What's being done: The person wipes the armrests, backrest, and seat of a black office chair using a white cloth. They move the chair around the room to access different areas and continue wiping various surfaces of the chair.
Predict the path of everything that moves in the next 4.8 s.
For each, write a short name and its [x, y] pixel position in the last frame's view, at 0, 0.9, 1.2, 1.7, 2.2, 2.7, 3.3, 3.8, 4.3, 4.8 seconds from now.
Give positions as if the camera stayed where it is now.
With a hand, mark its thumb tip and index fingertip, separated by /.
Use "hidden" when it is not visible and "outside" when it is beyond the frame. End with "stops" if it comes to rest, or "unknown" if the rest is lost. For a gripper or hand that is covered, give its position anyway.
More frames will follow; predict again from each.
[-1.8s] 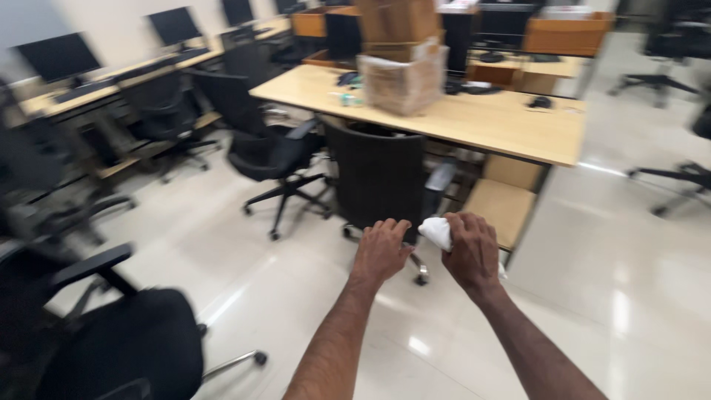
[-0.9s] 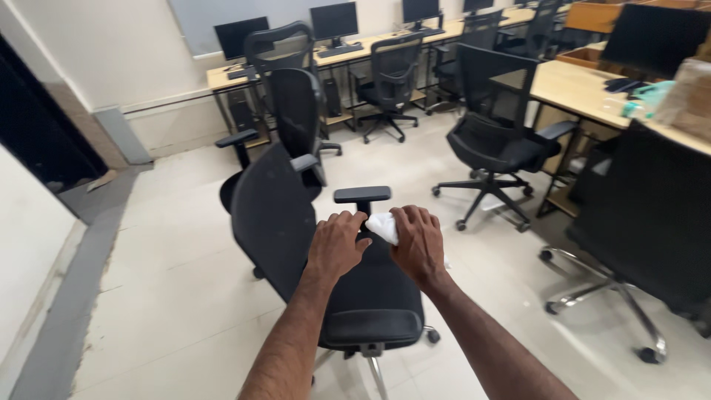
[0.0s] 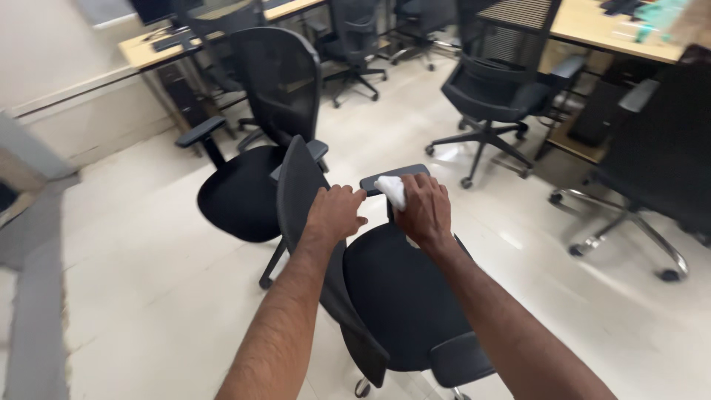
white cloth: [392, 191] [415, 221] [462, 249] [526, 365] outside outside [618, 394] outside outside outside
black office chair with chrome base: [372, 283] [403, 330] [396, 330] [441, 361] outside outside [537, 389] [622, 385] outside outside
left hand: [364, 221]/[360, 197] [367, 251]/[350, 231] [394, 280]/[382, 250] [461, 351]/[441, 330] [456, 391]/[491, 369] [486, 355]/[478, 330] [539, 314]/[536, 303] [621, 300]/[622, 290] outside outside
right hand: [397, 198]/[402, 181] [419, 236]/[427, 217] [454, 262]/[475, 252] [477, 358]/[534, 393] outside outside outside outside outside outside

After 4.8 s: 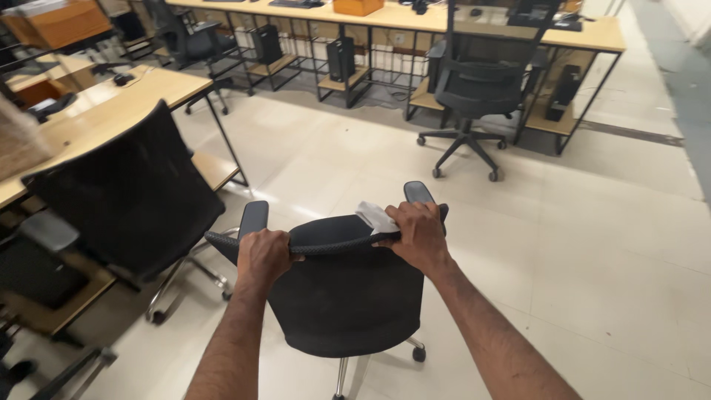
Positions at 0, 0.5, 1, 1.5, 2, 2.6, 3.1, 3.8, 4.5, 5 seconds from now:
white cloth: [377, 218] [379, 153] [354, 116] [360, 76] [342, 52] [337, 36] [334, 32] [338, 15] outside outside
black office chair with chrome base: [344, 283] [348, 209] [336, 159] [338, 115] [321, 88] [319, 67] [313, 57] [316, 43] [333, 24] [342, 16]
left hand: [303, 257]/[285, 252] [320, 187]/[302, 181] [305, 143]/[291, 142] [314, 103]/[304, 99] [301, 74]/[293, 71] [298, 58]/[294, 57] [301, 48]/[298, 46] [308, 35]/[304, 31] [325, 18]/[322, 16] [335, 10]/[332, 8]
right hand: [374, 246]/[386, 213] [379, 175]/[387, 149] [354, 133]/[363, 113] [356, 88]/[367, 74] [340, 63]/[349, 52] [336, 45]/[343, 35] [331, 41]/[339, 32] [333, 26]/[342, 16] [349, 8]/outside [359, 1]/outside

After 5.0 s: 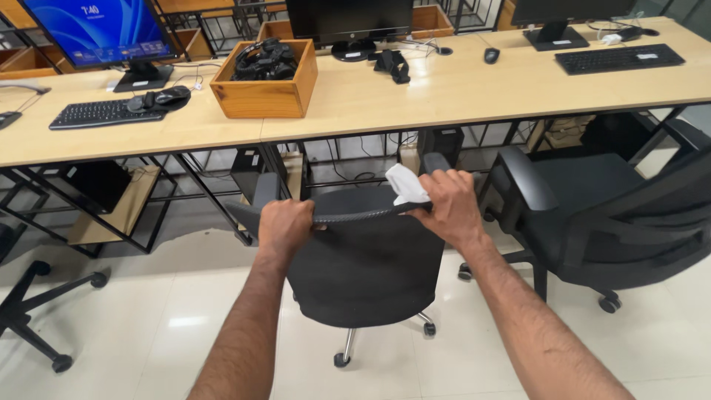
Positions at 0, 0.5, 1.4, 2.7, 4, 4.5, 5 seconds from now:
white cloth: [407, 186] [404, 156] [333, 208] [389, 190] [351, 203] [299, 211] [365, 202]
black office chair with chrome base: [364, 256] [372, 244] [365, 246] [362, 239] [361, 247] [378, 244] [383, 245]
left hand: [317, 219]/[307, 217] [323, 194]/[312, 190] [313, 212]/[304, 207] [354, 212]/[332, 209] [305, 221]/[288, 211] [289, 215]/[288, 206] [323, 217]/[306, 204]
right hand: [406, 212]/[422, 189] [396, 182]/[421, 162] [333, 223]/[325, 193] [383, 200]/[380, 181] [352, 222]/[343, 201] [292, 228]/[290, 202] [366, 222]/[357, 201]

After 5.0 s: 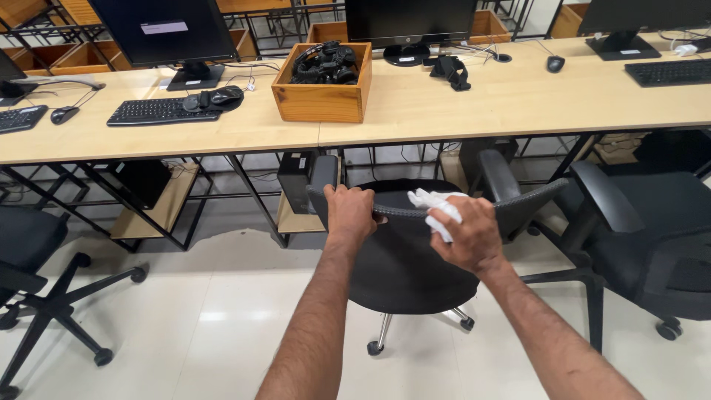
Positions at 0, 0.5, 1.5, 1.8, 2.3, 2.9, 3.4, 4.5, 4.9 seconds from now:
white cloth: [438, 211] [397, 195] [213, 202] [144, 213] [23, 244] outside outside outside outside
black office chair with chrome base: [417, 250] [415, 246] [52, 275] stops
black mesh office chair with black base: [28, 253] [28, 253] [28, 253] [28, 253] [28, 253] [28, 253] [28, 253] outside outside
left hand: [384, 223]/[367, 208] [393, 217]/[378, 186] [197, 200]/[194, 205] [128, 218]/[126, 221] [9, 252]/[7, 252] outside outside outside outside
right hand: [435, 231]/[431, 210] [398, 208]/[396, 185] [215, 216]/[196, 185] [144, 229]/[121, 200] [22, 258]/outside outside outside outside outside

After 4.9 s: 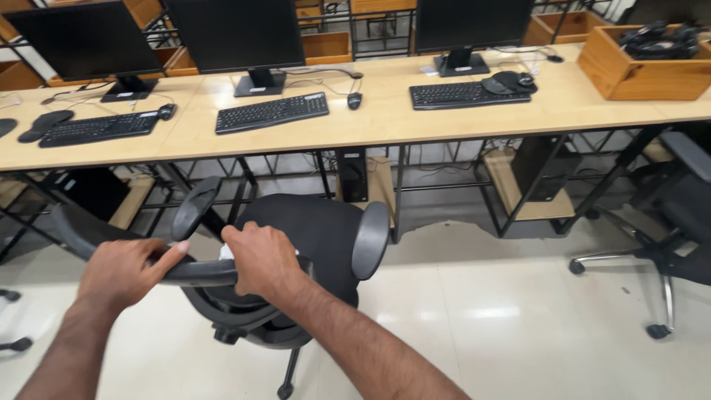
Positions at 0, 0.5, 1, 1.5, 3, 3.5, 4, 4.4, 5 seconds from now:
white cloth: [228, 252] [252, 257] [348, 242] [451, 233] [512, 216] [531, 217] [622, 213] [652, 210] [649, 196]
black mesh office chair with black base: [261, 278] [264, 277] [298, 290] [359, 276] [408, 259] [414, 260] [464, 265] [480, 264] [488, 254]
left hand: [186, 250]/[166, 260] [170, 304]/[128, 260] [268, 306]/[203, 298] [375, 289]/[320, 274] [425, 255]/[387, 235] [450, 256]/[411, 241] [545, 259]/[502, 248] [563, 263]/[524, 243] [559, 249]/[521, 226]
right hand: [249, 286]/[237, 247] [277, 288]/[274, 259] [371, 280]/[370, 245] [472, 270]/[463, 235] [513, 245]/[527, 210] [533, 237]/[552, 217] [624, 241]/[640, 211] [660, 240]/[669, 204] [659, 229]/[665, 191]

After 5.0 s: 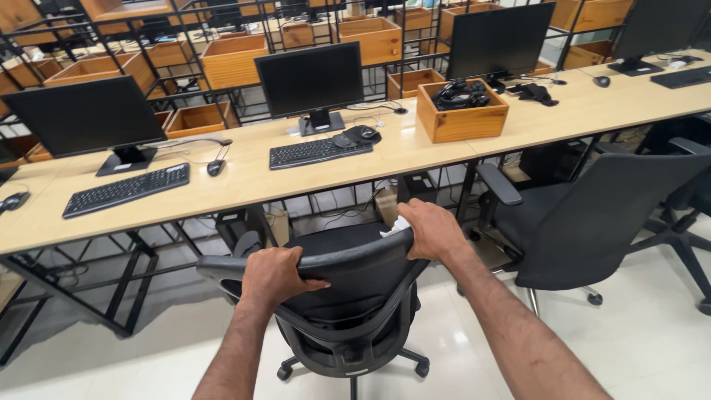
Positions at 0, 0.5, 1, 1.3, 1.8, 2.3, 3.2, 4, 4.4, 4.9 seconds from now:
white cloth: [397, 227] [407, 196] [406, 189] [407, 189] [399, 189] [376, 197] [390, 198] [425, 188] [365, 205] [420, 188]
black mesh office chair with black base: [342, 294] [353, 260] [354, 254] [358, 263] [363, 256] [374, 261] [369, 266] [363, 269] stops
left hand: [327, 288]/[292, 271] [346, 254]/[315, 239] [345, 247]/[314, 232] [346, 254]/[316, 240] [355, 256]/[323, 235] [354, 251]/[328, 232] [354, 255]/[325, 230] [358, 255]/[327, 229] [342, 247]/[326, 228] [357, 258]/[328, 230]
right hand: [411, 254]/[406, 220] [422, 221]/[416, 190] [423, 211]/[417, 185] [425, 204]/[414, 183] [410, 210]/[403, 185] [355, 232]/[367, 205] [387, 232]/[386, 208] [413, 210]/[420, 193] [352, 240]/[351, 219] [400, 194]/[406, 190]

